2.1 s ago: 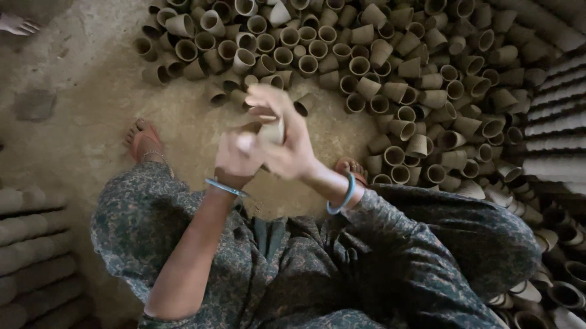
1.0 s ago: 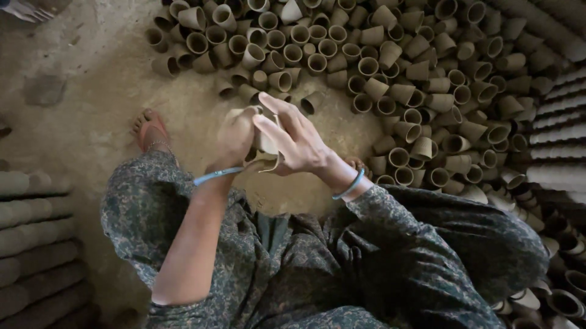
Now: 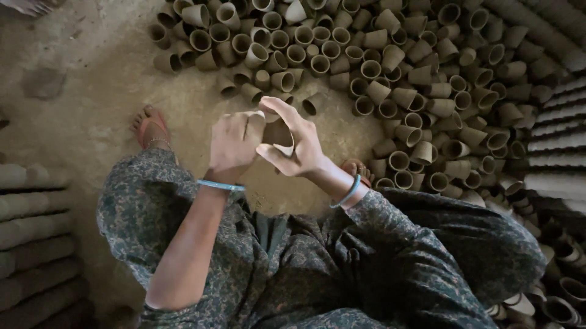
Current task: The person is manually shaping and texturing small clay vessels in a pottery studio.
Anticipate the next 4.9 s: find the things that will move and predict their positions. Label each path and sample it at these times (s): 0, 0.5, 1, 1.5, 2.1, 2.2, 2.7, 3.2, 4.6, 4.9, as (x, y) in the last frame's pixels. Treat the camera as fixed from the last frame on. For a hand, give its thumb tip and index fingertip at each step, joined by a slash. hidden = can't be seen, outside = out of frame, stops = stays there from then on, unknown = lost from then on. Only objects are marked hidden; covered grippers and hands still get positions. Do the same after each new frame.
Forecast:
small clay cup: (273, 136) (271, 136) (269, 141) (268, 137) (279, 138) (274, 142) (187, 139) hidden hidden hidden
small clay cup: hidden hidden hidden hidden hidden hidden (286, 154) (286, 154) (289, 134) (265, 117)
strip of sandpaper: (287, 146) (288, 134) (279, 140) (286, 137) (291, 105) (294, 109) (284, 112) (291, 101) (296, 144) (282, 126)
left hand: (259, 128)/(258, 117) (258, 115)/(258, 118) (252, 127)/(251, 125) (258, 128)/(257, 118) (265, 116)/(265, 119) (259, 119)/(264, 127) (136, 137)/(147, 128) outside (224, 94)/(225, 98) (226, 99)/(215, 81)
right hand: (262, 147)/(269, 98) (269, 117)/(261, 94) (256, 140)/(257, 106) (264, 132)/(262, 99) (272, 89)/(259, 90) (277, 84)/(264, 91) (283, 86)/(266, 83) (272, 70)/(258, 77) (280, 143)/(287, 140) (263, 122)/(266, 113)

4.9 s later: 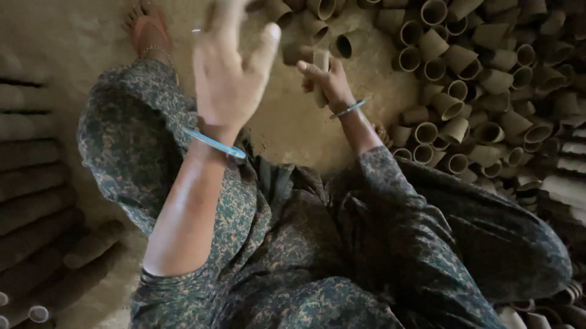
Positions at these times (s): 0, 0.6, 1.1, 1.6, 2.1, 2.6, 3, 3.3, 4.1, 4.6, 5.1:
small clay cup: (300, 57) (266, 58) (286, 99) (294, 90) (287, 90) (301, 100) (275, 85) (276, 84) (274, 82) (273, 75) (222, 30)
strip of sandpaper: (320, 75) (312, 100) (303, 98) (316, 91) (299, 112) (303, 39) (292, 107) (298, 90) (343, 70) (349, 61) (358, 64)
left hand: (277, 29)/outside (235, 15)/(251, 35) (285, 55)/(286, 59) (280, 63)/(283, 54) (282, 69)/(275, 63) (293, 70)/(296, 81) (260, 49)/(273, 55) (273, 62)/(278, 67) (244, 43)/(267, 66) (241, 38)/(266, 67) (213, 32)/(202, 14)
right hand: (301, 64)/(304, 52) (266, 109)/(314, 9) (291, 75)/(292, 34) (281, 98)/(300, 42) (257, 116)/(281, 45) (296, 34)/(277, 33) (262, 118)/(280, 24) (262, 93)/(274, 25) (352, 35)/(345, 39) (363, 31)/(351, 38) (368, 34)/(359, 38)

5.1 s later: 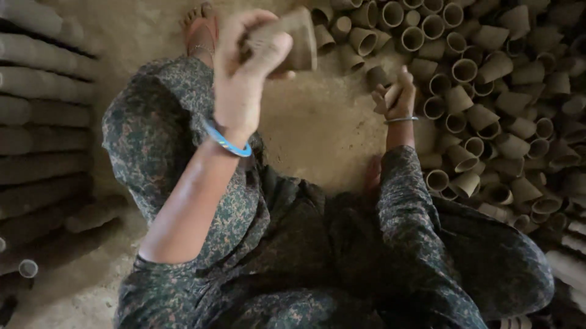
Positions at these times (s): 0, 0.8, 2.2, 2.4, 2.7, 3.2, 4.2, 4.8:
small clay cup: (284, 43) (265, 30) hidden hidden hidden hidden hidden hidden
small clay cup: (376, 76) (376, 76) (338, 114) (335, 113) (333, 108) (326, 21) hidden outside
strip of sandpaper: (390, 96) (364, 91) (370, 121) (369, 120) (369, 120) (400, 67) (382, 104) (349, 89)
left hand: (283, 44)/(275, 27) (261, 29)/(247, 12) (60, 196)/(53, 199) (58, 200)/(52, 201) (75, 204)/(70, 200) (142, 18)/(130, 29) (360, 70)/(375, 46) (343, 67)/(355, 38)
right hand: (405, 70)/(396, 73) (379, 65)/(373, 70) (367, 96)/(366, 93) (364, 94)/(366, 92) (363, 92)/(366, 88) (386, 56)/(404, 1) (346, 82)/(418, 5) (320, 87)/(371, 7)

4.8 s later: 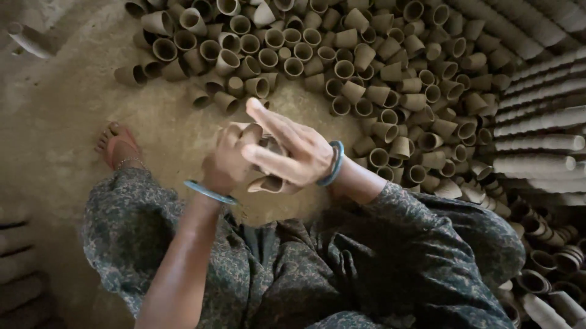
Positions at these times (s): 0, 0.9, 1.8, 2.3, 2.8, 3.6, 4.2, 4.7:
small clay cup: (266, 155) (276, 149) (280, 146) (264, 156) (285, 150) (268, 136) (272, 146) (266, 141)
strip of sandpaper: (268, 184) (289, 168) (288, 150) (271, 183) (293, 129) (276, 156) (279, 159) (271, 155)
left hand: (263, 148)/(261, 126) (261, 143)/(257, 130) (256, 131)/(255, 118) (261, 134)/(260, 131) (275, 129)/(275, 129) (252, 122)/(255, 120) (254, 128)/(256, 124) (257, 132)/(257, 119)
right hand: (249, 186)/(250, 135) (269, 163)/(270, 112) (269, 139)/(266, 102) (246, 188)/(239, 139) (288, 100)/(262, 90) (255, 147)/(260, 103) (253, 158)/(254, 108) (244, 159)/(252, 99)

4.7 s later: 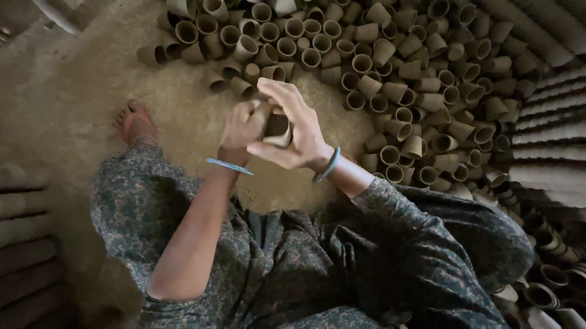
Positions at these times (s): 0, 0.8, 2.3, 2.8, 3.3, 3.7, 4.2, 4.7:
small clay cup: (276, 128) (260, 111) (278, 131) (254, 113) (275, 121) (277, 129) (272, 125) (259, 110)
strip of sandpaper: (280, 139) (292, 111) (298, 89) (297, 101) (296, 98) (295, 96) (284, 111) (314, 90)
left hand: (267, 120)/(268, 107) (237, 79)/(259, 90) (266, 101)/(278, 111) (235, 85)/(253, 97) (262, 97)/(270, 101) (268, 98)/(278, 104) (277, 110)/(273, 95) (239, 81)/(261, 94)
right hand: (253, 141)/(265, 82) (281, 78)/(270, 77) (276, 107)/(287, 45) (291, 93)/(284, 70) (252, 142)/(258, 66) (268, 98)/(290, 36) (254, 114)/(275, 51) (313, 42)/(313, 31)

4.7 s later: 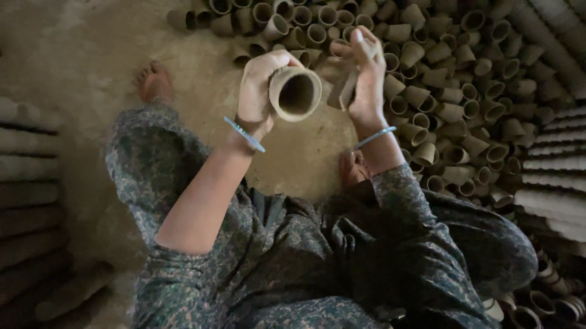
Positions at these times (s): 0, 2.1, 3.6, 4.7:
small clay cup: hidden hidden (295, 112) (286, 132)
strip of sandpaper: (346, 84) hidden (316, 138) (300, 161)
left hand: (281, 59)/(300, 77) (14, 294)/outside (268, 87)/(268, 98) (282, 126)/(281, 112)
right hand: (357, 35)/(356, 26) (386, 121)/(403, 120) (295, 148)/(283, 106) (282, 140)/(294, 99)

